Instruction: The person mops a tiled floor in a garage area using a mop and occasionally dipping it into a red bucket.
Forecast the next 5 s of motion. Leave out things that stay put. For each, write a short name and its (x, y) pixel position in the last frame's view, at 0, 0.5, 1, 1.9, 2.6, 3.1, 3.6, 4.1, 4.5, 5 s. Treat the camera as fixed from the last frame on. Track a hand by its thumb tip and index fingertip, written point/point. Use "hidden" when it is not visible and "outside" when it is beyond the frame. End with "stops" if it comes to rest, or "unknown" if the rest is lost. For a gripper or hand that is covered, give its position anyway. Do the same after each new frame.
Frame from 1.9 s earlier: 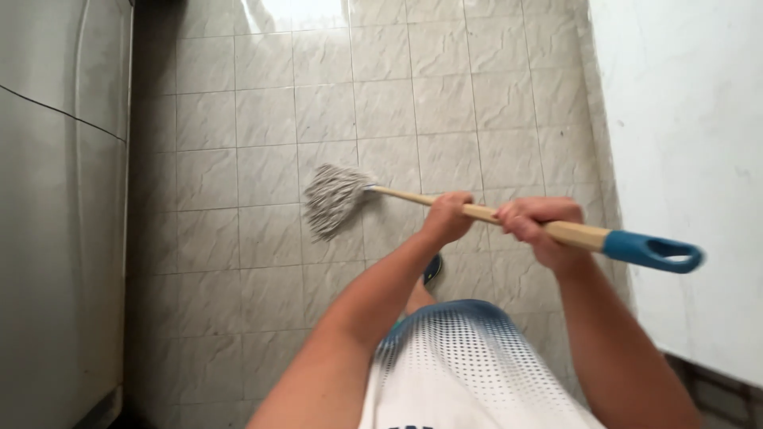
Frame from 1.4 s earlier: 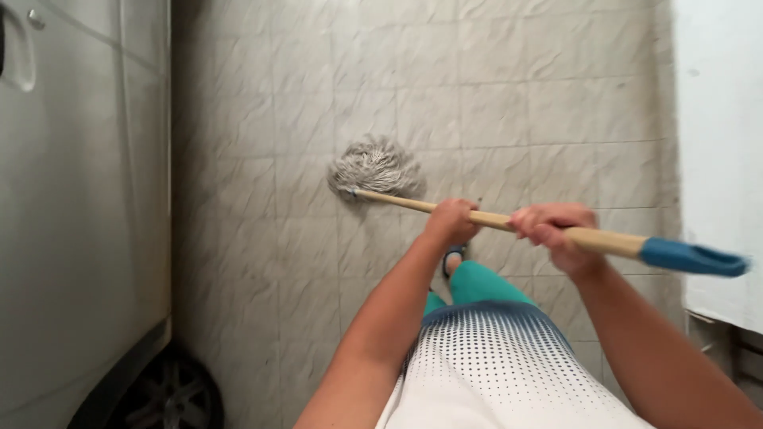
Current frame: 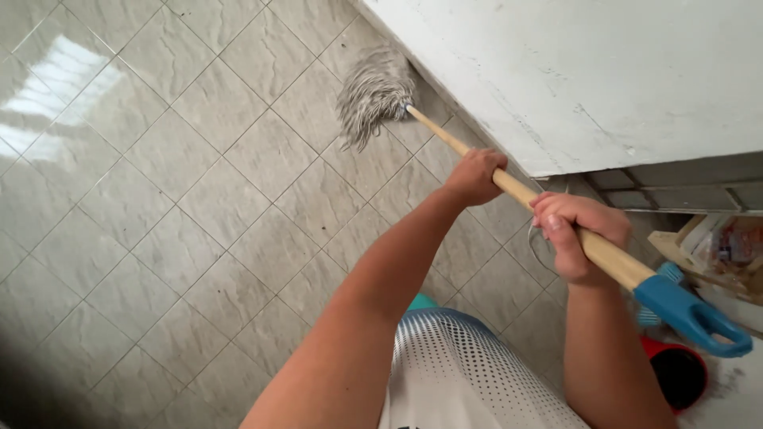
string mop with wooden handle and blue end: (460, 147) (393, 288) outside outside outside outside outside outside (577, 385) (576, 386)
left hand: (503, 179)/(498, 174) (462, 278)/(459, 266) (336, 366)/(330, 360) outside outside outside outside (381, 421)/outside (581, 347)/(568, 341) (629, 378)/(619, 364)
right hand: (555, 211)/(550, 224) (508, 358)/(505, 367) outside outside outside outside outside outside outside outside

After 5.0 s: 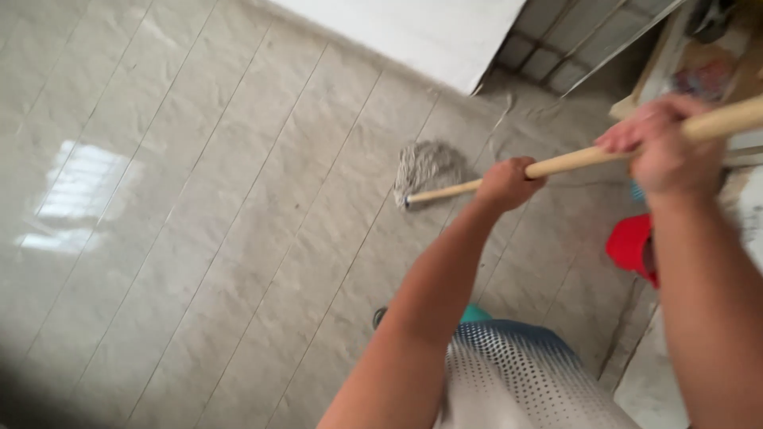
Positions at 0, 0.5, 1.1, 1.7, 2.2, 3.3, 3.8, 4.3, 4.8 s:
string mop with wooden handle and blue end: (477, 185) (320, 340) (293, 353) (528, 181) (577, 208) outside outside (668, 262) (658, 343)
left hand: (545, 178)/(537, 173) (362, 308)/(360, 304) (350, 301)/(343, 303) (561, 187)/(552, 180) (658, 202)/(654, 189) outside (452, 384)/(447, 386) (673, 258)/(662, 249) (706, 314)/(690, 305)
right hand: (650, 114)/(630, 122) (366, 284)/(370, 291) (364, 314)/(373, 317) (714, 242)/(705, 246) outside outside outside outside outside

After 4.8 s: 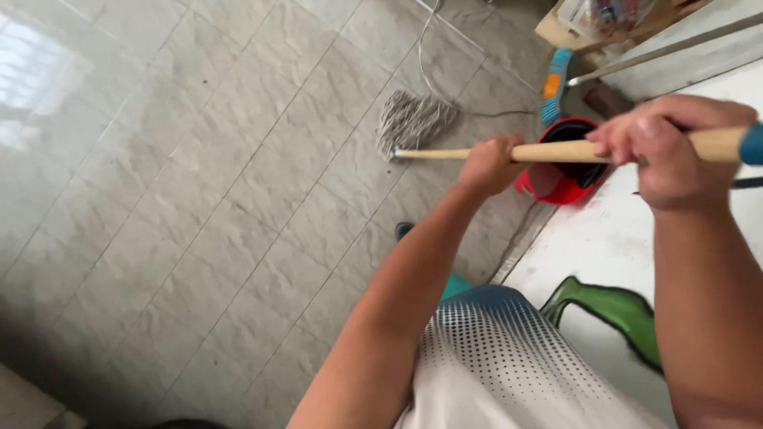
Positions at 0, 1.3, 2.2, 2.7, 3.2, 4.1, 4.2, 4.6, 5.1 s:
string mop with wooden handle and blue end: (465, 154) outside outside outside outside outside outside outside outside
left hand: (534, 161)/(524, 154) (281, 361)/(278, 365) outside outside outside outside outside outside outside
right hand: (652, 113)/(634, 151) (195, 426)/(206, 414) outside outside outside outside outside outside outside

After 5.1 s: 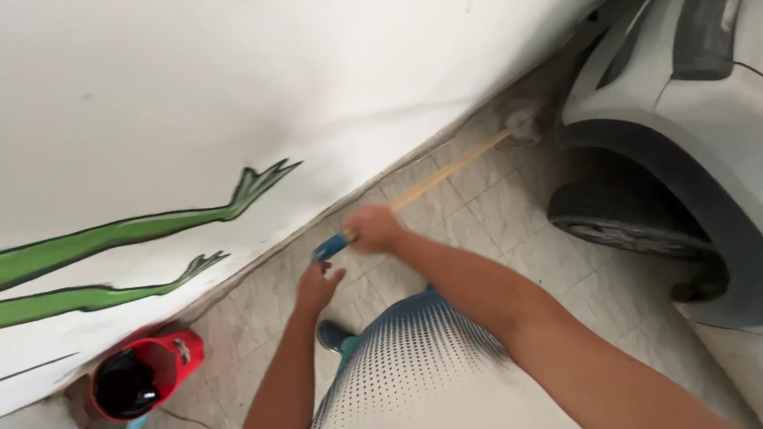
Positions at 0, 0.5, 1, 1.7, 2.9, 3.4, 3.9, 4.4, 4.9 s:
string mop with wooden handle and blue end: (429, 182) (219, 281) (168, 373) (286, 338) outside outside outside outside outside
left hand: (342, 270)/(326, 258) (281, 259)/(285, 248) (240, 330)/(239, 329) (359, 308)/(351, 312) outside outside outside outside outside
right hand: (349, 240)/(354, 233) (91, 350)/(96, 328) (186, 351)/(206, 357) (321, 406)/(352, 413) outside outside outside outside outside

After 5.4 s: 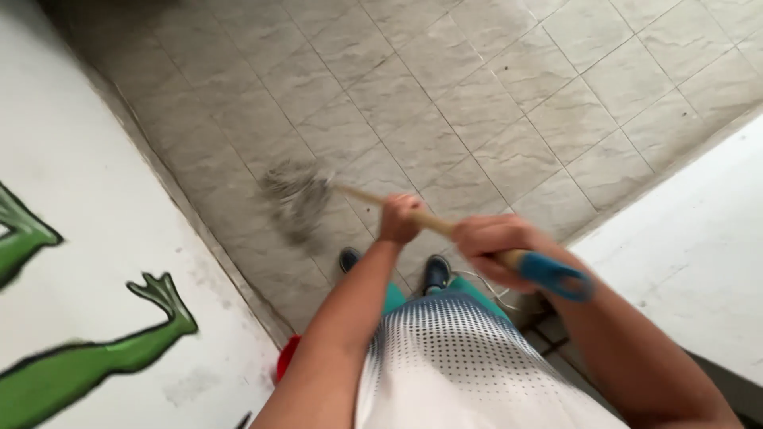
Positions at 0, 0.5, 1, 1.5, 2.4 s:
string mop with wooden handle and blue end: (381, 201) (523, 207) (419, 281) (357, 385) (505, 372)
left hand: (421, 206)/(418, 210) (573, 225)/(562, 217) (465, 272)/(452, 267) (400, 363)/(388, 354) (574, 364)/(555, 360)
right hand: (473, 258)/(483, 266) (697, 244)/(696, 278) (546, 295)/(539, 310) outside outside

